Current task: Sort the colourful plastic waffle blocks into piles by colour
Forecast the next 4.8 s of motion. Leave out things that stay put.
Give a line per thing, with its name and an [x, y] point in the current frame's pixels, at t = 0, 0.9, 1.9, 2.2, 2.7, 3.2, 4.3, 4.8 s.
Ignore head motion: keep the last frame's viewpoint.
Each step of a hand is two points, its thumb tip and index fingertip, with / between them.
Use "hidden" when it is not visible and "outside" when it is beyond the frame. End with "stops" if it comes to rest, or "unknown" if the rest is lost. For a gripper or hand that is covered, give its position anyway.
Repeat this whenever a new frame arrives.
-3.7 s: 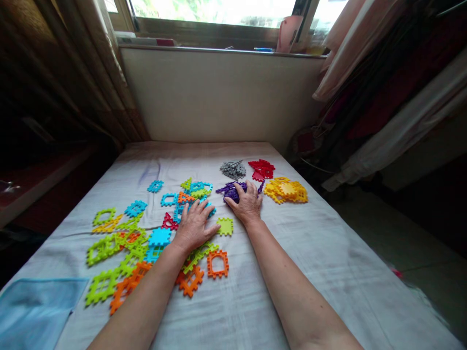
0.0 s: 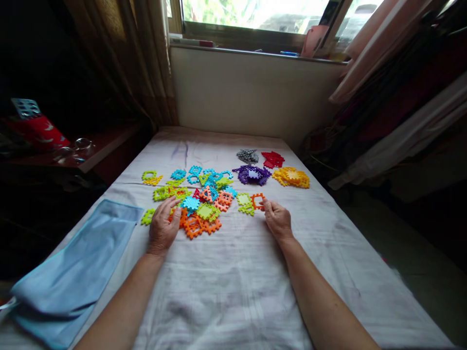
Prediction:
orange square block with arch opening: [258, 201] [269, 198] [269, 198] hidden hidden hidden hidden hidden
orange square waffle block: [212, 226] [212, 226] [259, 200] [268, 200] [265, 200] [265, 200] hidden hidden
orange square frame block: [193, 227] [193, 227] [193, 227] [193, 227] [193, 227] [192, 229] [261, 201] [260, 202]
orange window block: [180, 217] [179, 217] [179, 217] [179, 217] [179, 217] [179, 217] [176, 216] [191, 218]
left hand: [179, 208]/[181, 202] [179, 208]/[181, 201] [181, 209]/[183, 202] [181, 209]/[183, 202] [173, 208]/[177, 200] [168, 208]/[173, 201] [181, 224]/[176, 209] [192, 227]/[188, 210]
right hand: [264, 199]/[258, 205] [238, 206]/[236, 204] [257, 207]/[262, 201] [266, 205]/[273, 202] [237, 210]/[234, 205] [194, 237]/[188, 222] [257, 204]/[261, 199] [227, 208]/[224, 206]

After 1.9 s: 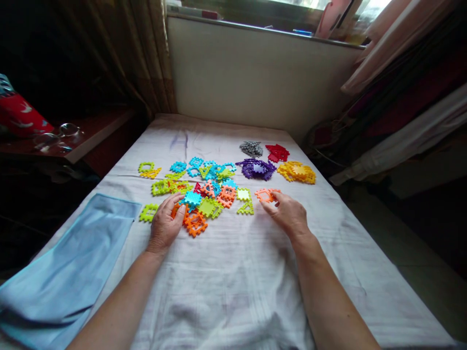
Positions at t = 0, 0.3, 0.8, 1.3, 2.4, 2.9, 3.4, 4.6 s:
orange square frame block: [195, 224] [195, 224] [195, 224] [194, 227] [267, 197] stops
orange window block: [180, 212] [180, 212] [180, 212] [180, 212] [177, 212] [194, 215] [221, 209] [280, 200]
left hand: [183, 206]/[185, 197] [182, 206]/[184, 198] [174, 204]/[178, 195] [168, 204]/[173, 197] [182, 221]/[176, 205] [195, 225]/[190, 206] [204, 227]/[201, 206] [175, 226]/[172, 214]
right hand: [263, 204]/[268, 197] [271, 201]/[278, 198] [242, 207]/[239, 201] [197, 235]/[190, 219] [262, 200]/[266, 194] [232, 205]/[229, 202] [228, 207]/[225, 201] [290, 194]/[286, 189]

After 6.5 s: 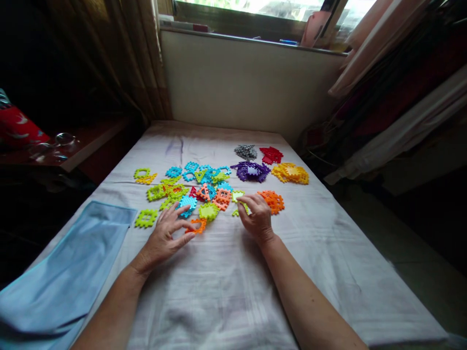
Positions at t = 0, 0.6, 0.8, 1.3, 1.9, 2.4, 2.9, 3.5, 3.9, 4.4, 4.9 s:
orange pentagon block: [196, 226] [239, 198] [277, 192] [271, 201] hidden hidden hidden hidden hidden hidden hidden
orange square waffle block: [223, 196] [223, 196] [223, 196] [223, 196] [223, 196] [254, 184] [273, 199] [272, 200] hidden hidden hidden
orange square waffle block: hidden hidden hidden [220, 202] [220, 202] [220, 202] [220, 202] [220, 201] [246, 191] [264, 196] [264, 198]
lime solid square block: [208, 212] [208, 212] [209, 211] [190, 209] [180, 211] [173, 212] stops
blue solid square block: [188, 203] [188, 203] [188, 202] [177, 197] [163, 194] stops
left hand: [193, 234]/[191, 231] [200, 232]/[202, 213] [210, 237]/[215, 219] [196, 229]/[198, 216] [177, 218]/[177, 215] [160, 209]/[161, 205] [163, 211]/[162, 203] stops
right hand: [241, 203]/[235, 201] [244, 201]/[243, 195] [278, 193]/[279, 188] [283, 197]/[283, 193] [224, 202]/[224, 190] [251, 191]/[256, 182] [270, 194]/[275, 189] [220, 210]/[222, 205] [245, 195]/[247, 187] [261, 192]/[263, 188] [202, 199]/[208, 192]

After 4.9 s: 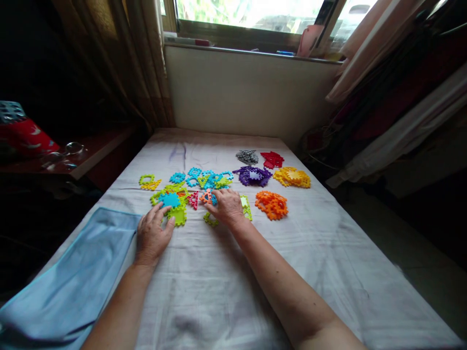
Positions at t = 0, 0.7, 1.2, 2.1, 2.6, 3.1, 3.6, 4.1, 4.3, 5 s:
orange triangle block: [206, 198] [267, 198] [269, 199] hidden hidden hidden hidden hidden hidden hidden
small orange triangle block: [184, 194] [184, 194] [184, 194] [184, 194] [180, 197] [186, 184] [246, 207] [279, 204] hidden hidden
red triangle block: [193, 200] [193, 200] [193, 200] [193, 200] [193, 200] [193, 200] [193, 200] [194, 197] [193, 198] [230, 206]
left hand: [171, 217]/[170, 208] [171, 215]/[171, 206] [184, 201]/[183, 194] [169, 194]/[172, 192] [172, 194]/[170, 197] [181, 184]/[179, 186] [241, 210]/[242, 208] [200, 199]/[191, 192] [199, 202]/[189, 197] [227, 206]/[226, 193]
right hand: [206, 204]/[212, 196] [267, 201]/[269, 196] [275, 202]/[274, 200] [274, 202]/[271, 199] [281, 201]/[277, 197] [279, 200]/[276, 195] [249, 208]/[245, 206] [290, 198]/[286, 204] [287, 200]/[284, 202] [240, 206]/[237, 204]

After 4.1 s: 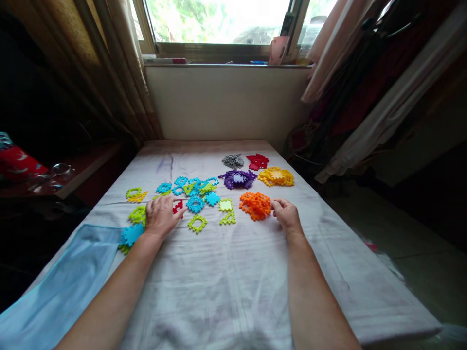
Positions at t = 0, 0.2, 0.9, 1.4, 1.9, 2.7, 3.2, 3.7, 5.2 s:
red triangle block: [178, 206] [178, 207] [210, 211] [247, 172] [254, 161] hidden hidden hidden hidden
lime triangle block: [228, 219] [228, 219] [228, 219] [228, 219] [228, 219] [228, 219] [228, 219] hidden [239, 217]
lime solid square block: [226, 205] [226, 205] [226, 205] [226, 205] [226, 205] [226, 205] [226, 205] [212, 214] [217, 216]
lime solid square block: [150, 245] [150, 245] [150, 245] [150, 245] [150, 245] [150, 245] [160, 243] [171, 241] [179, 232]
blue solid square block: [132, 234] [132, 234] [132, 234] [132, 234] [132, 234] [132, 234] [140, 229] [171, 217] [186, 213]
left hand: [184, 208]/[176, 201] [184, 210]/[175, 207] [208, 212]/[207, 199] [192, 210]/[192, 201] [189, 208]/[189, 202] [187, 210]/[189, 203] [149, 221]/[146, 214] [174, 212]/[171, 203] [169, 215]/[165, 205]
right hand: [270, 199]/[269, 204] [270, 200]/[268, 202] [220, 211]/[218, 209] [250, 171]/[250, 175] [255, 168]/[255, 170] [264, 202]/[261, 195] [250, 204]/[250, 195] [211, 216]/[210, 206] [239, 220]/[236, 212]

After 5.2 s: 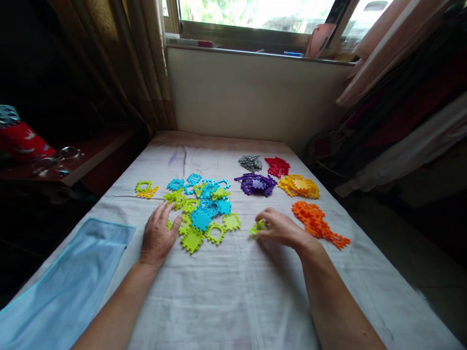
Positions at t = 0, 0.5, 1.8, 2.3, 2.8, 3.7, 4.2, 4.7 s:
lime triangle block: [258, 228] [265, 211] [263, 214] [263, 214] hidden hidden hidden hidden
lime solid square block: [231, 223] [231, 223] [272, 212] [271, 214] [271, 214] [271, 214] [271, 214] hidden
lime pentagon block: [215, 233] [215, 233] [215, 233] [215, 234] [261, 220] [265, 227] stops
lime solid square block: [192, 240] [192, 240] [192, 240] [192, 240] [192, 240] [192, 240] [198, 238] [258, 207]
left hand: [181, 217]/[176, 205] [167, 213]/[167, 206] [169, 216]/[169, 207] [170, 216]/[171, 208] [170, 217]/[172, 208] [170, 217]/[171, 208] [172, 217]/[174, 209] [189, 226]/[193, 215]
right hand: [257, 232]/[254, 222] [263, 216]/[262, 207] [271, 219]/[272, 207] [217, 247]/[220, 230] [264, 229]/[259, 213] [208, 244]/[207, 231] [202, 246]/[206, 245] [263, 202]/[257, 202]

